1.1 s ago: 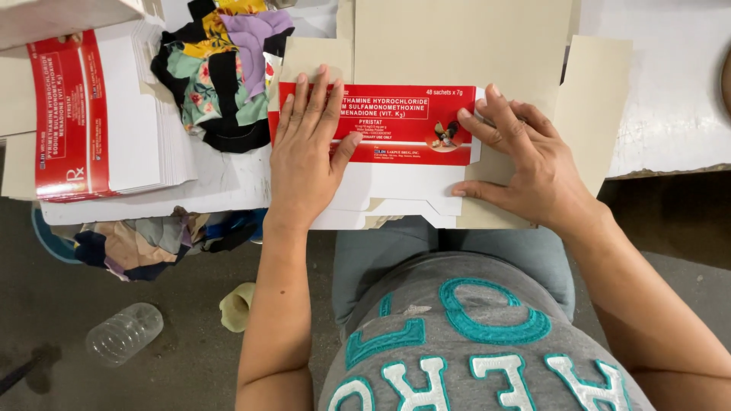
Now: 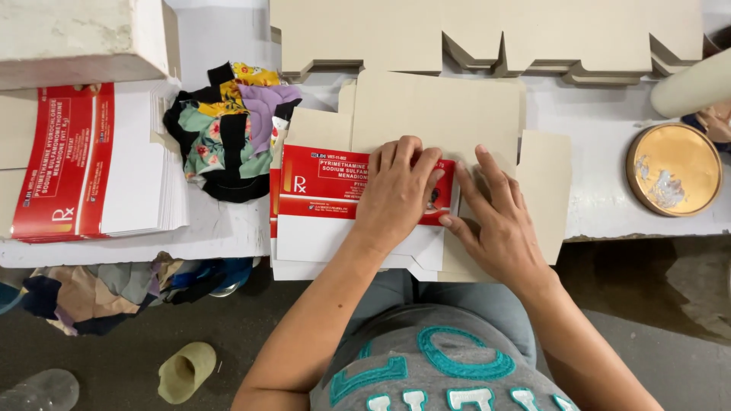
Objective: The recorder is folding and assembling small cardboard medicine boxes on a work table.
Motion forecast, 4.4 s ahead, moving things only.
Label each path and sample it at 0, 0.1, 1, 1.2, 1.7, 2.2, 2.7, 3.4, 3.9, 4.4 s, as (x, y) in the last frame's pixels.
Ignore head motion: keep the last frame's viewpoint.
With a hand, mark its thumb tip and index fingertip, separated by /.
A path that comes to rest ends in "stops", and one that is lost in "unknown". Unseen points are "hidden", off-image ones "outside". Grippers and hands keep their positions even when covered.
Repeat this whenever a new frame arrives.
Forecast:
left hand: (440, 172)/(437, 154) (440, 174)/(437, 155) (440, 171)/(434, 153) (440, 171)/(434, 154) (441, 170)/(434, 155) (442, 175)/(436, 157) (432, 171)/(429, 157) (431, 170)/(428, 158) (442, 179)/(427, 153) (447, 186)/(432, 152)
right hand: (441, 221)/(458, 168) (440, 222)/(459, 167) (431, 266)/(453, 207) (432, 281)/(451, 222) (435, 279)/(453, 228) (450, 225)/(465, 171) (566, 215)/(627, 171) (451, 215)/(476, 159) (425, 255)/(481, 156) (428, 244)/(475, 156)

